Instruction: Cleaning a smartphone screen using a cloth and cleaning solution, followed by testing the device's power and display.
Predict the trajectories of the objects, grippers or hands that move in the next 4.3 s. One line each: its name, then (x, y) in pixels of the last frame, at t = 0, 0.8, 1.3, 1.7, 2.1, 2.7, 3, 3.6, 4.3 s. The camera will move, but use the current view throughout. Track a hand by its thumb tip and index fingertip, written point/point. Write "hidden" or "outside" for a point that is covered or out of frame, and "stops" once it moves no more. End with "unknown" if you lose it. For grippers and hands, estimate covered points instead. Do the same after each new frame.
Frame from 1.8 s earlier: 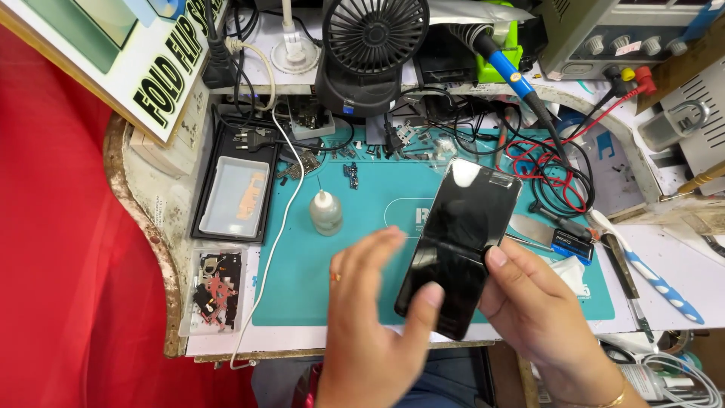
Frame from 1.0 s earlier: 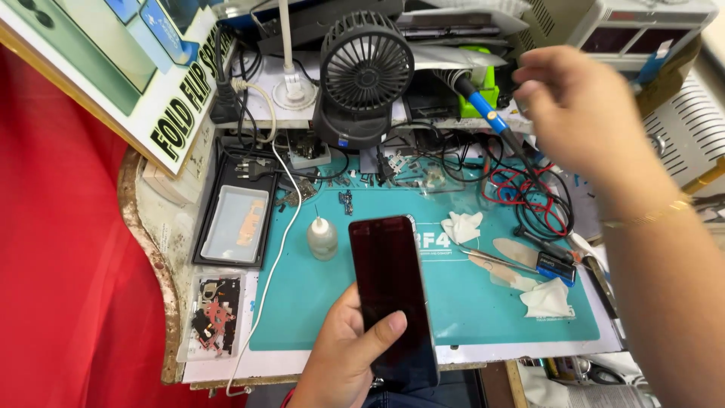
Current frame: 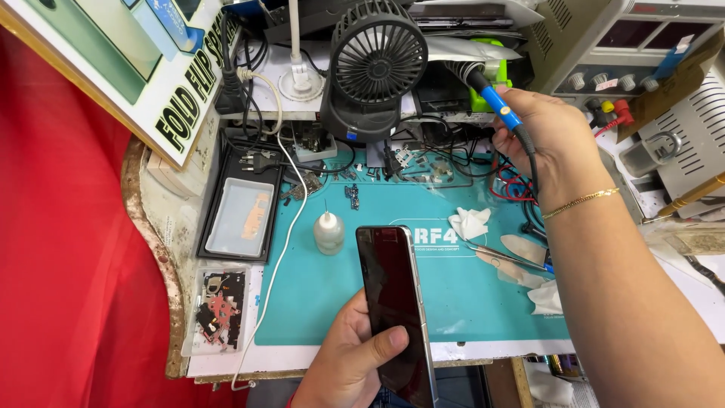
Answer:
black Samsung smartphone: (395, 315) (411, 299) (419, 298) (420, 301) (424, 329) (417, 329) (385, 316) (394, 329) (400, 337)
left hand: (406, 331)/(415, 279) (429, 315)/(412, 271) (432, 317)/(418, 281) (445, 328)/(423, 287) (439, 360)/(441, 311) (423, 366)/(433, 314) (406, 331)/(398, 297) (399, 371)/(409, 319) (399, 346)/(419, 319)
right hand: (497, 86)/(503, 94) (483, 343)/(479, 249) (469, 335)/(469, 249) (469, 335)/(467, 251) (468, 367)/(473, 322) (481, 317)/(498, 309) (550, 90)/(548, 69) (500, 67)/(528, 46) (498, 82)/(502, 94)

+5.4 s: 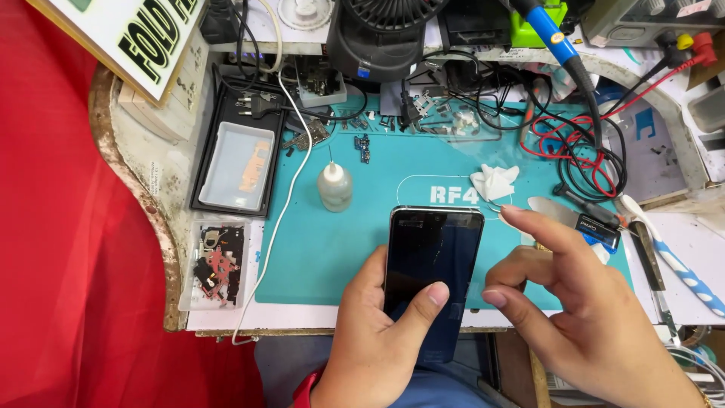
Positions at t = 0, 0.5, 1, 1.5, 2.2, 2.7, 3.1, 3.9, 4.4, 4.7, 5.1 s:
black Samsung smartphone: (432, 286) (436, 286) (438, 312) (463, 327) (469, 318) (427, 287) (412, 296) (405, 314) (413, 306) stops
left hand: (442, 282)/(435, 245) (448, 287)/(444, 256) (461, 309)/(460, 265) (479, 344)/(491, 325) (419, 315)/(456, 273) (412, 264)/(404, 211) (418, 288)/(412, 234) (403, 288)/(418, 257) (413, 270)/(417, 241) (419, 277)/(420, 241) (431, 287)/(422, 261)
right hand: (495, 299)/(507, 210) (485, 294)/(501, 211) (491, 324)/(494, 272) (489, 346)/(488, 303) (515, 267)/(503, 268) (632, 167)/(608, 206) outside (574, 27)/(583, 32) (495, 352)/(511, 297) (509, 332)/(495, 325) (489, 321)/(491, 227)

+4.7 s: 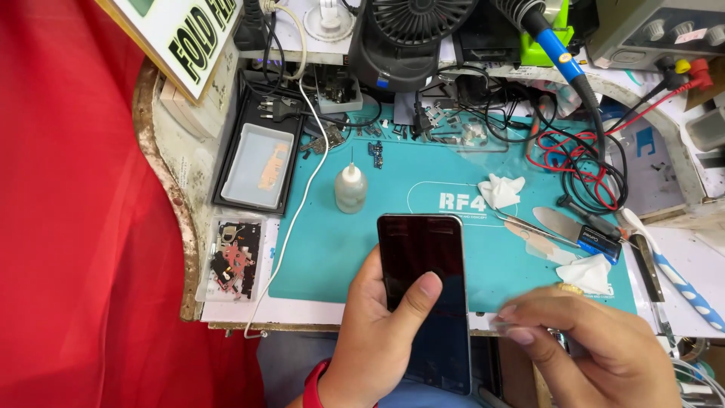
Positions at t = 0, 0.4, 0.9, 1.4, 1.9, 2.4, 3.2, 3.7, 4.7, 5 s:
black Samsung smartphone: (425, 303) (429, 301) (431, 302) (434, 303) (444, 322) (466, 330) (489, 277) (490, 266) (447, 250) (440, 247)
left hand: (434, 273)/(433, 242) (444, 283)/(435, 260) (446, 283)/(438, 262) (447, 284)/(440, 262) (461, 316)/(465, 270) (483, 343)/(490, 281) (495, 352)/(434, 257) (475, 313)/(413, 249) (471, 318)/(403, 230) (466, 312)/(399, 228)
right hand: (516, 329)/(503, 322) (497, 319)/(500, 230) (484, 318)/(494, 234) (484, 313)/(495, 234) (492, 330)/(503, 279) (545, 326)/(491, 232) (513, 235)/(502, 190) (529, 232)/(520, 188) (572, 13)/outside (568, 8)/outside

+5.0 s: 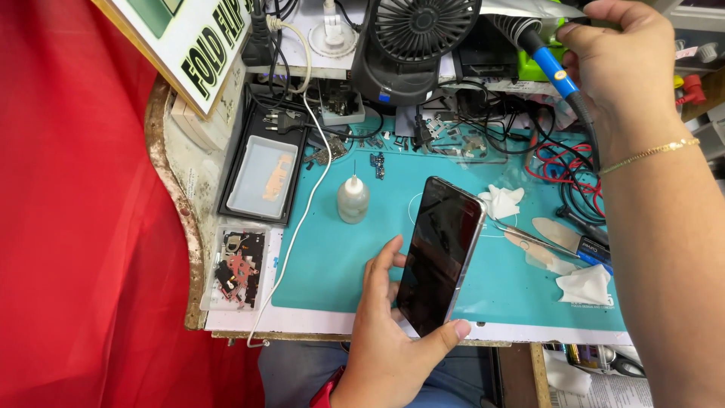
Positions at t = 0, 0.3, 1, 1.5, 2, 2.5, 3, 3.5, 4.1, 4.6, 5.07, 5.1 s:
black Samsung smartphone: (439, 258) (429, 257) (430, 254) (428, 259) (431, 258) (435, 259) (461, 246) (463, 271) (463, 281) (466, 283) (462, 295) (462, 295)
left hand: (466, 323)/(400, 240) (456, 313)/(397, 239) (458, 317)/(401, 241) (461, 319)/(400, 242) (463, 323)/(402, 243) (468, 323)/(404, 242) (485, 310)/(404, 225) (473, 253)/(471, 222) (474, 253)/(473, 229) (482, 257)/(482, 233) (500, 272)/(488, 245) (498, 273)/(488, 248)
right hand: (563, 28)/(585, 13) (555, 53)/(564, 66) (641, 49)/(650, 57) (515, 242)/(548, 155) (480, 253)/(472, 227) (477, 250)/(467, 231) (494, 235)/(485, 242) (500, 251)/(489, 265) (536, 271)/(553, 232) (525, 266)/(547, 227) (516, 274)/(528, 234) (519, 277)/(527, 236)

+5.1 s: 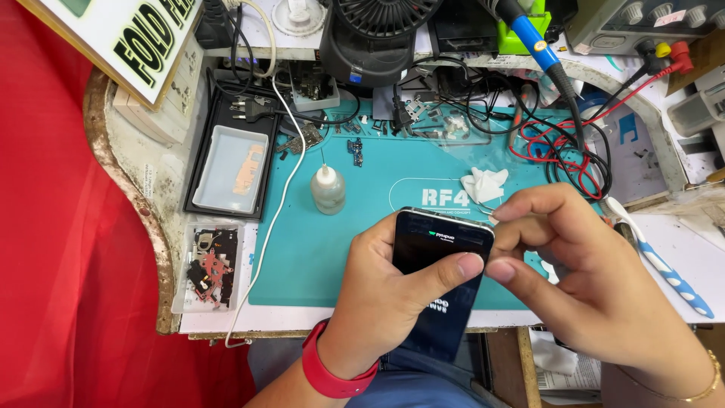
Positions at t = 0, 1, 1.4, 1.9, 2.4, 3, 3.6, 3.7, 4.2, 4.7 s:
black Samsung smartphone: (438, 286) (421, 263) (416, 248) (404, 271) (406, 270) (417, 256) (429, 253) (429, 254) (436, 276) (454, 289)
left hand: (474, 261)/(465, 234) (415, 218)/(425, 195) (420, 250)/(424, 217) (404, 266)/(410, 226) (406, 266)/(411, 224) (424, 279)/(423, 237) (455, 285)/(431, 229) (459, 287)/(432, 230) (458, 293)/(451, 245) (468, 318)/(468, 269)
right hand: (499, 264)/(506, 220) (471, 304)/(450, 313) (584, 161)/(547, 217) outside (534, 27)/(528, 36) (536, 260)/(536, 202) (484, 289)/(490, 193) (482, 289)/(488, 193) (493, 310)/(494, 244) (476, 312)/(470, 273)

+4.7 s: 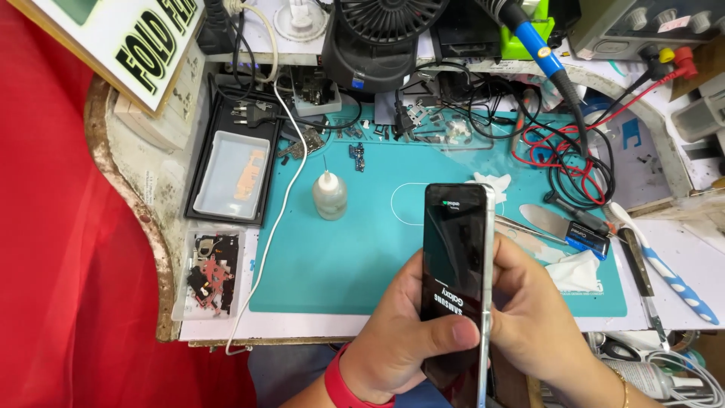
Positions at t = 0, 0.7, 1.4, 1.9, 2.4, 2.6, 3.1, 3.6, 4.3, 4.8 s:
black Samsung smartphone: (457, 295) (400, 282) (399, 276) (411, 245) (419, 245) (418, 244) (421, 246) (425, 255) (416, 238) (483, 334)
left hand: (470, 325)/(470, 274) (422, 293)/(411, 251) (422, 283)/(411, 243) (436, 266)/(417, 214) (440, 262)/(424, 214) (441, 262)/(423, 216) (444, 266)/(426, 231) (446, 278)/(432, 224) (449, 266)/(412, 215) (379, 282)/(459, 286)
right hand: (478, 318)/(472, 278) outside (540, 34)/(531, 40) (535, 281)/(525, 221) (481, 316)/(485, 216) (475, 314)/(484, 215) (458, 309)/(477, 223) (489, 321)/(484, 261) (495, 287)/(476, 292) (519, 280)/(528, 301)

